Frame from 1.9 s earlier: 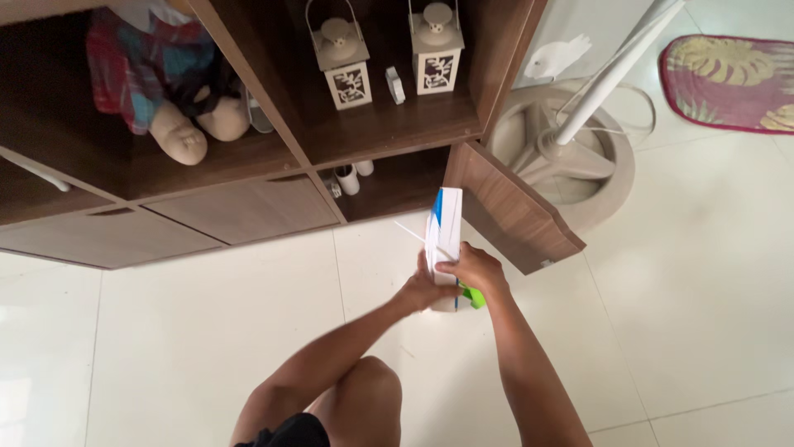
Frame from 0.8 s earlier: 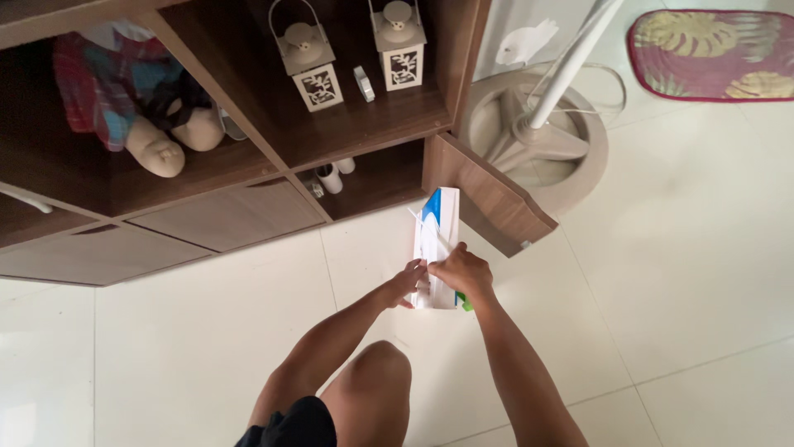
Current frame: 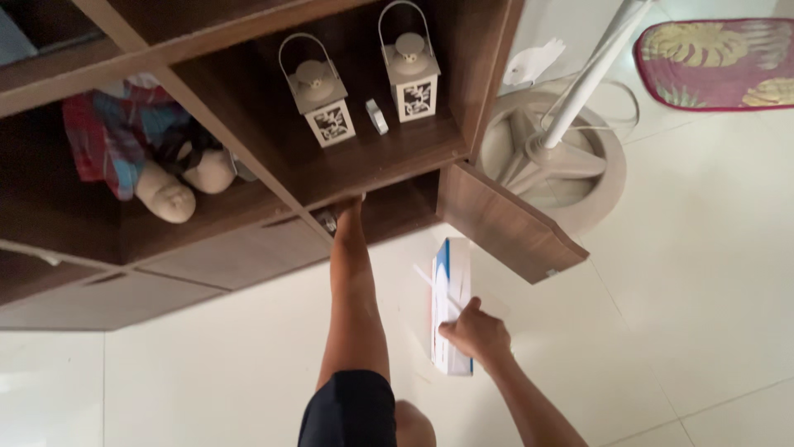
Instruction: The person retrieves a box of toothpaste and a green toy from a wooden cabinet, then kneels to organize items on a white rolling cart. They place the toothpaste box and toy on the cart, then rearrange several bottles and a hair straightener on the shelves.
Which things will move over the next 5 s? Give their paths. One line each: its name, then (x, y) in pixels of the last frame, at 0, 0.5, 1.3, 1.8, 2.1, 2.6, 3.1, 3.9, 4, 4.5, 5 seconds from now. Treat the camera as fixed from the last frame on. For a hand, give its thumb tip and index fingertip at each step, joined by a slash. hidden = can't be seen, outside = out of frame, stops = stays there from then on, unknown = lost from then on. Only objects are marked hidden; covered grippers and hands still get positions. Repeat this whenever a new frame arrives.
Colgate Total toothpaste box: (452, 304) (456, 315) (442, 285) (437, 362) (463, 381) (561, 347) (633, 282) (635, 297) (624, 310) (649, 272) (773, 173)
green spray nozzle with tube: hidden hidden hidden (459, 432) outside (556, 445) (642, 387) (659, 371) (644, 379) (650, 319) (755, 203)
green spray nozzle with tube: hidden hidden (413, 222) (433, 306) (454, 323) (623, 284) (654, 228) (657, 246) (654, 271) (723, 237) outside
left hand: (358, 188)/(346, 172) (363, 189)/(356, 182) (391, 286)/(390, 279) (395, 371)/(396, 368) (400, 390)/(402, 385) (506, 315)/(510, 311) (549, 232)/(547, 235) (590, 259)/(585, 266) (593, 279)/(589, 282) (665, 241)/(662, 247) (773, 124)/(778, 121)
right hand: (448, 324)/(479, 302) (442, 334)/(476, 320) (434, 303)/(461, 289) (443, 373)/(466, 378) (468, 396)/(487, 409) (586, 380)/(574, 381) (675, 322)/(659, 321) (667, 331)/(660, 316) (645, 340)/(646, 331) (668, 288)/(648, 286) (785, 174)/(750, 169)

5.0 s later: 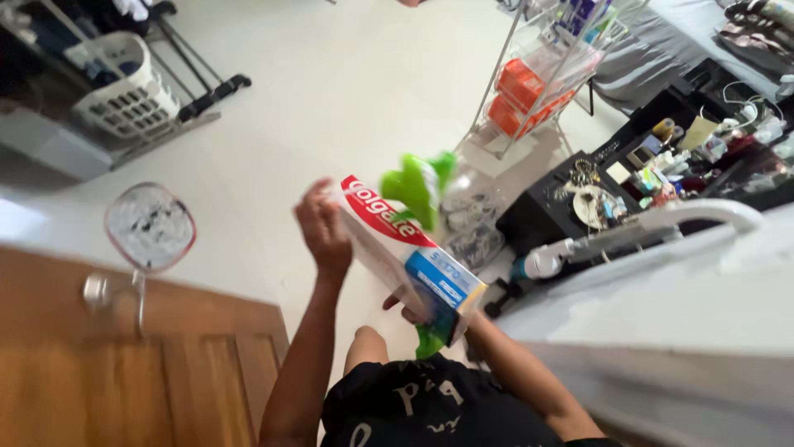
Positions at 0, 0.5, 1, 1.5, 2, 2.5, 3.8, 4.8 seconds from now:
Colgate Total toothpaste box: (407, 258) (394, 56) (415, 15) outside outside outside (483, 75) (472, 83)
green spray nozzle with tube: (429, 340) (370, 63) (409, 25) outside outside hidden (477, 35) (485, 47)
green spray nozzle with tube: (418, 184) outside outside outside outside outside (509, 83) (493, 78)
left hand: (328, 201)/(328, 189) outside outside outside outside outside (497, 71)/(493, 75) (479, 64)/(481, 67)
right hand: (419, 257)/(378, 271) (401, 55)/(370, 61) (435, 28)/(427, 35) outside outside outside (475, 60)/(476, 70) (486, 67)/(483, 85)

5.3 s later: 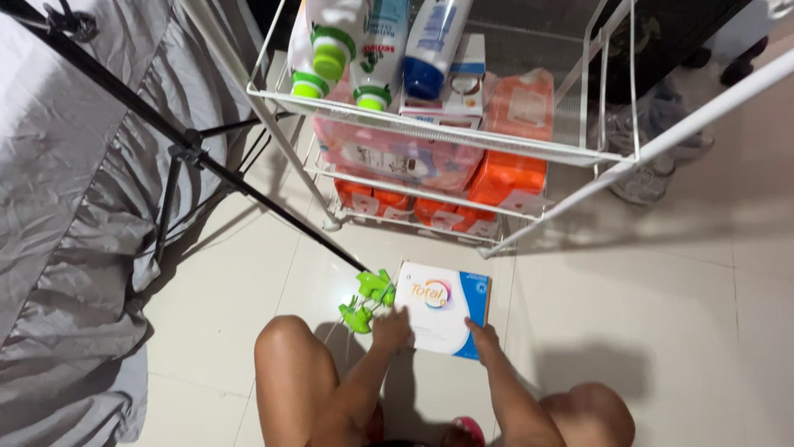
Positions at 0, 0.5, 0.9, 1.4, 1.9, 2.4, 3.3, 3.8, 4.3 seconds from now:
Colgate Total toothpaste box: (443, 309) (439, 308) (436, 314) (461, 338) (482, 144) (481, 92) (478, 228) (518, 57) (506, 60)
left hand: (409, 327)/(405, 303) (408, 332)/(389, 318) (411, 317)/(382, 320) (425, 329)/(426, 320) (366, 157)/(351, 93) (354, 97)/(341, 29) (387, 146)/(405, 157) outside (433, 3)/(439, 2)
right hand: (461, 315)/(469, 319) (465, 307)/(473, 321) (455, 318)/(461, 326) (500, 352)/(507, 336) (555, 211)/(562, 168) (564, 166)/(568, 122) (618, 268)/(564, 244) (638, 33)/(611, 27) (593, 57)/(608, 37)

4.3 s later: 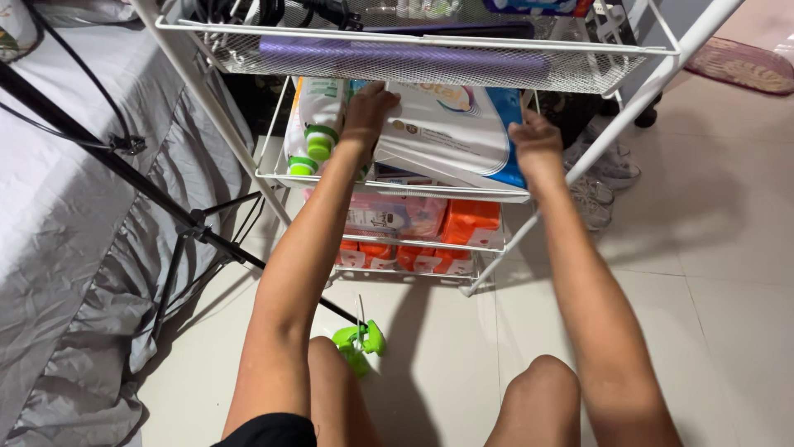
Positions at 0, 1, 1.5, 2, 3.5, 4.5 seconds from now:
Colgate Total toothpaste box: (452, 130) (475, 116) (474, 116) (480, 120) (468, 128) (487, 107)
white lotion bottle with blue cap: hidden (398, 100) (398, 97) (391, 111) hidden (374, 102)
white carton with coconut picture: (418, 149) (418, 149) (418, 149) hidden hidden (409, 120)
left hand: (392, 96)/(396, 95) (420, 147)/(397, 106) (409, 132)/(392, 105) (435, 135)/(432, 121) (361, 99)/(363, 107) (469, 162)/(478, 149)
right hand: (512, 123)/(520, 109) (473, 146)/(489, 93) (472, 150)/(487, 95) (475, 152)/(491, 95) (448, 184)/(455, 123) (462, 155)/(467, 134)

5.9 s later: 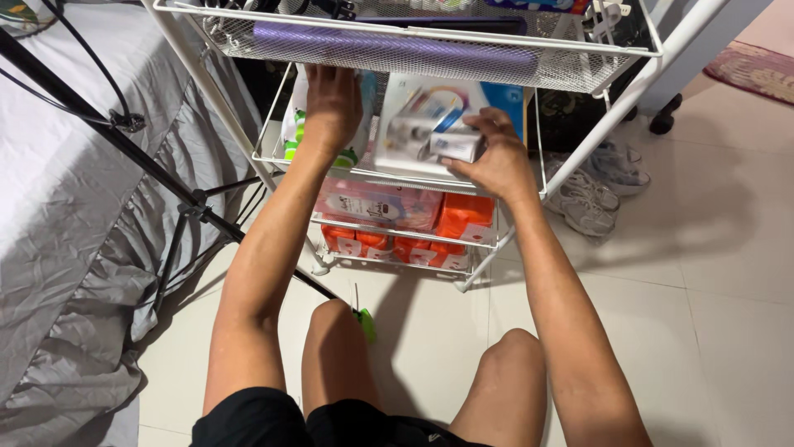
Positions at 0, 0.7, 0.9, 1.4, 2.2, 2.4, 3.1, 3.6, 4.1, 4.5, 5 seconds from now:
Colgate Total toothpaste box: (449, 124) (428, 130) stops
white lotion bottle with blue cap: hidden hidden hidden hidden hidden hidden hidden (444, 115) (470, 146) (466, 128) (465, 130)
small white and blue box: (455, 140) (467, 128) (466, 125) (464, 124) (464, 123) (465, 125) (465, 128) (521, 108) (503, 113) hidden hidden
left hand: (359, 76)/(358, 49) (379, 71)/(375, 71) (384, 41)/(383, 37) (406, 47)/(407, 41) (370, 37)/(377, 26) (356, 25)/(364, 14) (380, 35)/(398, 21) (431, 110)/(472, 103) (461, 124)/(499, 94) (397, 46)/(394, 25) (364, 25)/(362, 13)
right hand: (445, 167)/(469, 120) (477, 159)/(493, 110) (464, 157)/(490, 111) (465, 155)/(486, 106) (465, 156)/(488, 108) (465, 157)/(487, 110) (458, 159)/(482, 115) (509, 118)/(534, 110) (491, 122)/(509, 99) (464, 129)/(506, 87) (463, 127)/(501, 91)

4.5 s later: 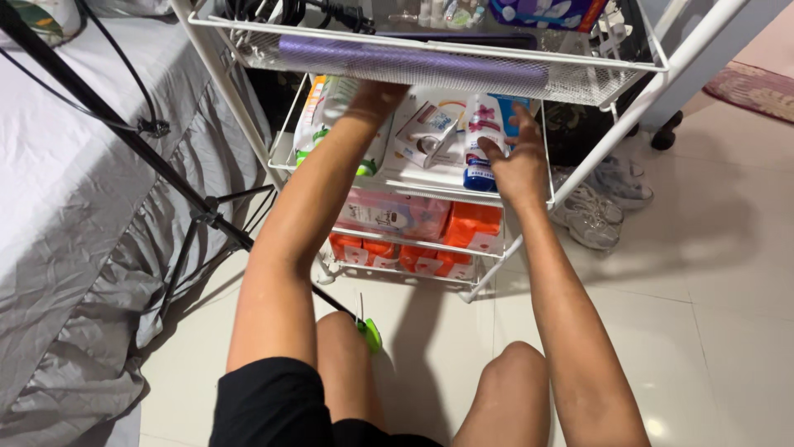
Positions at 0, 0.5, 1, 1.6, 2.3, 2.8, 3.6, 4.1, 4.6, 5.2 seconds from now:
white lotion bottle with blue cap: (483, 142) (486, 133) (480, 138) (481, 146) (486, 158) (508, 164) stops
white carton with coconut picture: (428, 134) (428, 134) (428, 134) (428, 134) (441, 130) (435, 134) (526, 71) (625, 2) (597, 64) (584, 40)
small white and blue box: hidden hidden hidden hidden hidden hidden (619, 14) hidden hidden (530, 27)
left hand: (414, 62)/(412, 43) (381, 42)/(379, 31) (377, 47)/(379, 39) (407, 127)/(404, 99) (465, 154)/(426, 122) (477, 141)/(438, 110) (539, 30)/(518, 43) outside (653, 0)/(639, 5) (292, 21)/(273, 20)
right hand: (481, 142)/(522, 102) (479, 140)/(517, 106) (481, 139)/(511, 114) (484, 141)/(501, 131) (487, 139)/(500, 133) (507, 136)/(510, 134) stops

